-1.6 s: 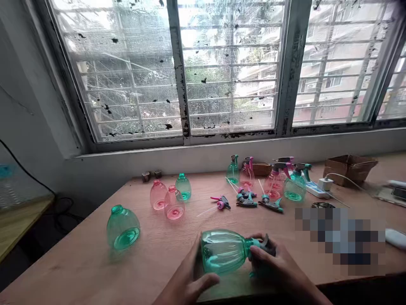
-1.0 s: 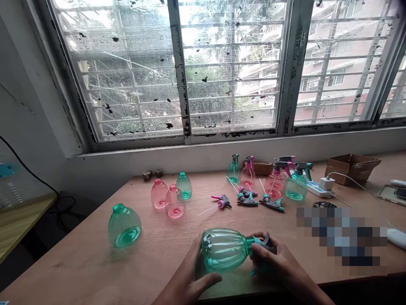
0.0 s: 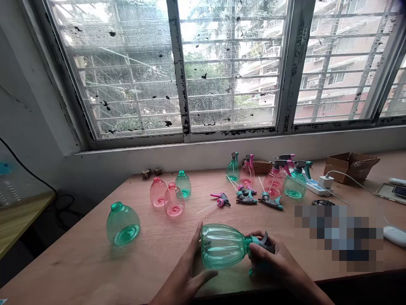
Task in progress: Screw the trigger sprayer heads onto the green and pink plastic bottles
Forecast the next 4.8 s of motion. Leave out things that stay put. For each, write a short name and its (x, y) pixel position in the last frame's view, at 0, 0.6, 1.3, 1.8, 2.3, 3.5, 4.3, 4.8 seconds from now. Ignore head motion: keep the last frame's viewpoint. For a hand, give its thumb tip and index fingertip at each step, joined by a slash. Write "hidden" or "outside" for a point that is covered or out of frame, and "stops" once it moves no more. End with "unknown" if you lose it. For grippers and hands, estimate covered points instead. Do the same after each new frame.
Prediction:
left hand: (214, 272)/(201, 223) (215, 270)/(205, 226) (216, 272)/(201, 223) (216, 276)/(200, 223) (215, 265)/(202, 222) (214, 267)/(202, 222) (214, 264)/(201, 221) (207, 254)/(205, 227)
right hand: (251, 244)/(247, 240) (251, 245)/(246, 240) (251, 245)/(246, 240) (251, 246)/(246, 242) (250, 249)/(246, 242) (249, 250)/(245, 248) (249, 250)/(247, 248) (250, 244)/(247, 245)

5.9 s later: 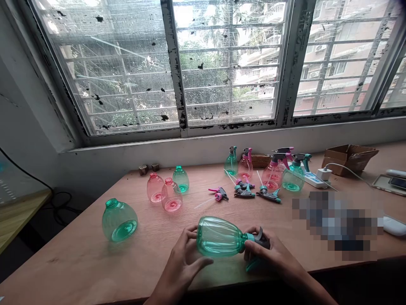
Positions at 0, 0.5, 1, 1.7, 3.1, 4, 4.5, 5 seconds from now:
green ribbed plastic bottle: (219, 236) (222, 236) (226, 245) (213, 270) (218, 170) stops
teal and grey trigger sprayer head: (257, 241) (260, 241) (264, 242) (265, 272) (222, 155) (218, 153) stops
pink ribbed plastic bottle: (171, 196) (171, 196) (171, 196) (171, 196) (171, 196) (171, 196) (184, 201) (219, 209)
pink and grey trigger sprayer head: (220, 194) (220, 194) (220, 194) (220, 194) (220, 194) (217, 195) (241, 239) (243, 246)
left hand: (210, 252)/(204, 241) (207, 252)/(199, 243) (200, 261)/(200, 234) (195, 287)/(197, 235) (227, 280)/(234, 262) (168, 202)/(164, 191) (189, 199)/(181, 184) (223, 223)/(205, 197)
right hand: (245, 241)/(245, 242) (247, 242)/(246, 241) (253, 240)/(248, 237) (253, 277)/(248, 270) (218, 157)/(220, 155) (221, 200)/(212, 197) (242, 259)/(234, 235) (244, 266)/(233, 238)

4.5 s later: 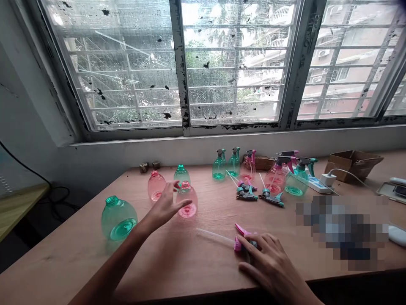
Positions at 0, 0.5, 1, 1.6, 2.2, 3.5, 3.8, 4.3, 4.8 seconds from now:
pink ribbed plastic bottle: (187, 201) (222, 210) (209, 224) (204, 232) (213, 232) (230, 251) (232, 255) stops
pink and grey trigger sprayer head: (246, 242) (248, 250) (271, 240) (277, 238) (269, 242) (272, 255) (273, 256) (274, 250) (274, 251)
left hand: (191, 199)/(183, 183) (227, 225)/(208, 198) (208, 237)/(208, 206) (204, 246)/(196, 216) (205, 250)/(207, 221) (229, 291)/(211, 222) (227, 286)/(212, 223) (227, 285)/(212, 225) (226, 289)/(211, 224)
right hand: (244, 263)/(236, 238) (247, 270)/(236, 241) (264, 247)/(259, 239) (274, 225)/(270, 234) (267, 233)/(261, 237) (262, 256)/(255, 248) (261, 260)/(258, 253) (260, 250)/(258, 243) (260, 251)/(258, 247)

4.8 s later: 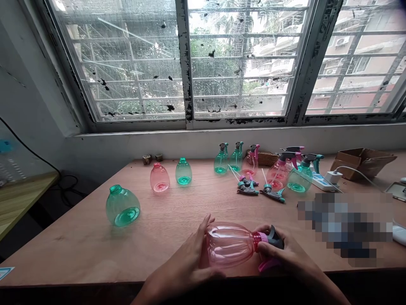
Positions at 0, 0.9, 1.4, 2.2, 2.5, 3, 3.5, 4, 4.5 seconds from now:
left hand: (221, 275)/(210, 215) (222, 278)/(206, 213) (224, 283)/(206, 211) (222, 271)/(209, 214) (222, 271)/(208, 214) (221, 269)/(210, 215) (221, 269)/(208, 215) (224, 280)/(210, 215) (224, 283)/(209, 214)

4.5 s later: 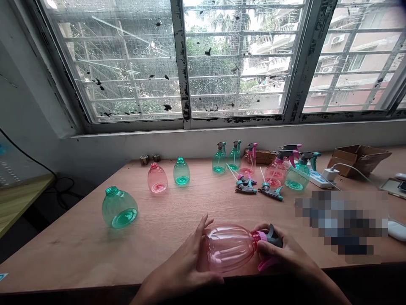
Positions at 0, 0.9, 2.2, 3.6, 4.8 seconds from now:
left hand: (223, 284)/(206, 214) (219, 275)/(206, 214) (219, 274)/(208, 216) (222, 288)/(208, 215) (218, 268)/(204, 213)

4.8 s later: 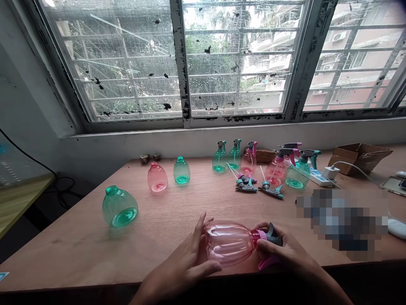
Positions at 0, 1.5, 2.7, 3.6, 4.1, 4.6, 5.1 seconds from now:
left hand: (218, 266)/(204, 212) (219, 268)/(206, 213) (221, 279)/(209, 215) (222, 283)/(209, 215) (222, 285)/(210, 216) (222, 284)/(210, 216) (221, 280)/(210, 216)

